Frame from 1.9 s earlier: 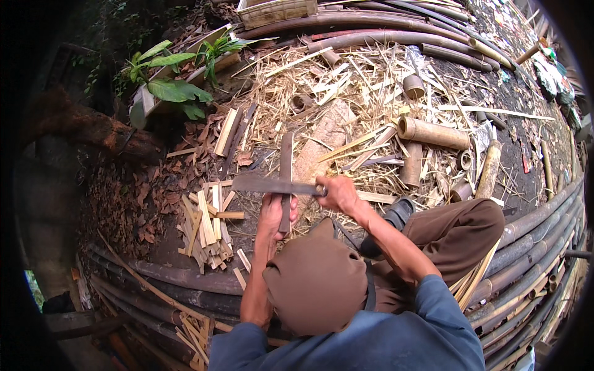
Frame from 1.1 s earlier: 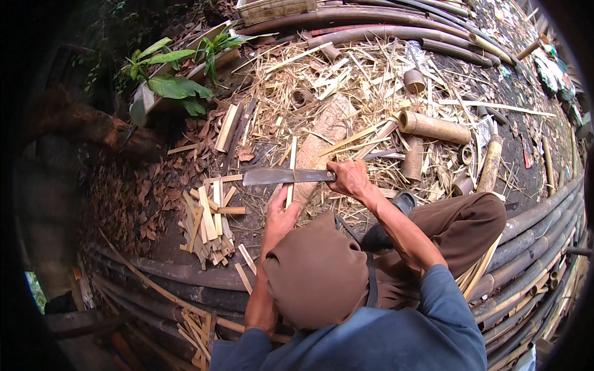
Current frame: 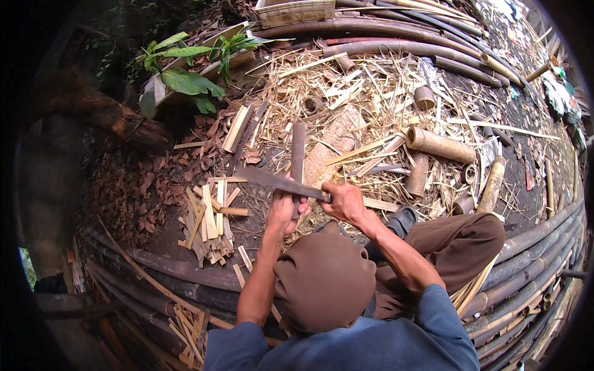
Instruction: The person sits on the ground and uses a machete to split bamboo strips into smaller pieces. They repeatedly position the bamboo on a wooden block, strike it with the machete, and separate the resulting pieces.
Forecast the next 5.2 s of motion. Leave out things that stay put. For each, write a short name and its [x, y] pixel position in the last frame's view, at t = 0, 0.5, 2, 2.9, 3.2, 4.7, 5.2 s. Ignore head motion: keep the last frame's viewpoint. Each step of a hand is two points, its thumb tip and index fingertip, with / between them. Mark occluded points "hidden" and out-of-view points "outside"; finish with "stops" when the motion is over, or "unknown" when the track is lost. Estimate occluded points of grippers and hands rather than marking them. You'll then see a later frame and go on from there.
machete: [286, 185] [301, 167] [311, 164] [312, 153] [313, 142] [346, 93] [301, 171]
flat bamboo strip: [298, 167] [307, 165] [299, 182] [295, 194] [294, 178] [260, 218] [258, 198]
left hand: [291, 179]/[298, 177] [308, 197]/[301, 179] [296, 211]/[300, 217] [247, 201]/[288, 188] [299, 185]/[293, 168] [263, 227]/[267, 231] [269, 202]/[257, 193]
right hand: [323, 199]/[326, 193] [341, 188]/[343, 179] [341, 183]/[342, 176] [330, 181]/[333, 178] [322, 179]/[328, 181] [341, 134]/[344, 139] [317, 198]/[321, 196]

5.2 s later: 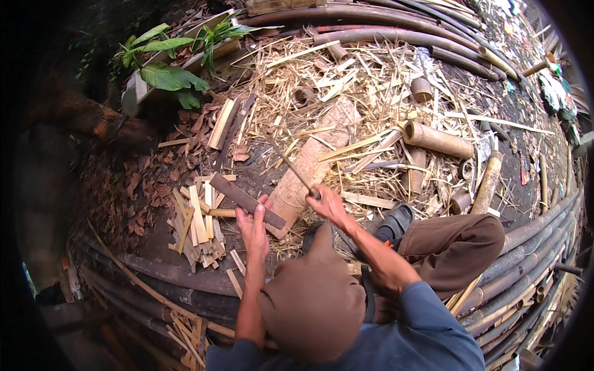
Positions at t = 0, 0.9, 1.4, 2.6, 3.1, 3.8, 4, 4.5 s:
machete: [292, 169] [319, 153] [317, 155] [311, 148] [297, 151] [299, 164] [295, 165] [334, 166]
flat bamboo strip: [248, 201] [312, 170] [317, 172] [316, 174] [309, 176] [307, 181] [305, 180] [296, 169]
left hand: [260, 206]/[247, 195] [322, 173]/[316, 169] [324, 178]/[319, 170] [327, 173]/[318, 170] [311, 189]/[302, 169] [261, 145]/[263, 146] [282, 176]/[287, 190] [264, 158]/[270, 152]
right hand: [311, 197]/[315, 194] [334, 185]/[328, 173] [333, 182]/[321, 187] [327, 186]/[324, 166] [319, 193]/[322, 173] [317, 199]/[324, 199] [312, 197]/[321, 201] [340, 189]/[338, 189]

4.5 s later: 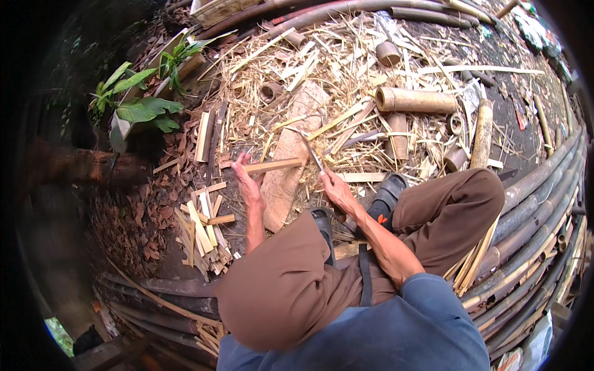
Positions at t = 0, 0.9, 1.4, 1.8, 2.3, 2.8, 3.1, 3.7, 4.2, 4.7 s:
machete: [312, 153] [287, 146] [287, 145] [286, 143] [279, 134] [275, 137] [273, 134] [274, 142] [306, 145] [302, 159]
flat bamboo strip: [272, 166] [291, 161] [294, 162] [294, 161] [291, 159] [291, 159] [292, 156] [288, 156] [300, 130] [294, 146]
left hand: [237, 163]/[245, 156] [301, 165]/[295, 160] [302, 165]/[296, 158] [303, 165]/[296, 156] [302, 160]/[296, 154] [298, 161]/[291, 160] [292, 180]/[273, 161] [293, 155]/[280, 138] [307, 131]/[298, 122] [307, 133]/[301, 131]
right hand: [323, 175]/[323, 174] [308, 170]/[304, 185] [308, 170]/[308, 185] [308, 170]/[304, 184] [303, 173]/[300, 160] [300, 174]/[297, 159] [301, 171]/[297, 157] [298, 176]/[303, 157] [316, 170]/[319, 165] [317, 176]/[317, 167]

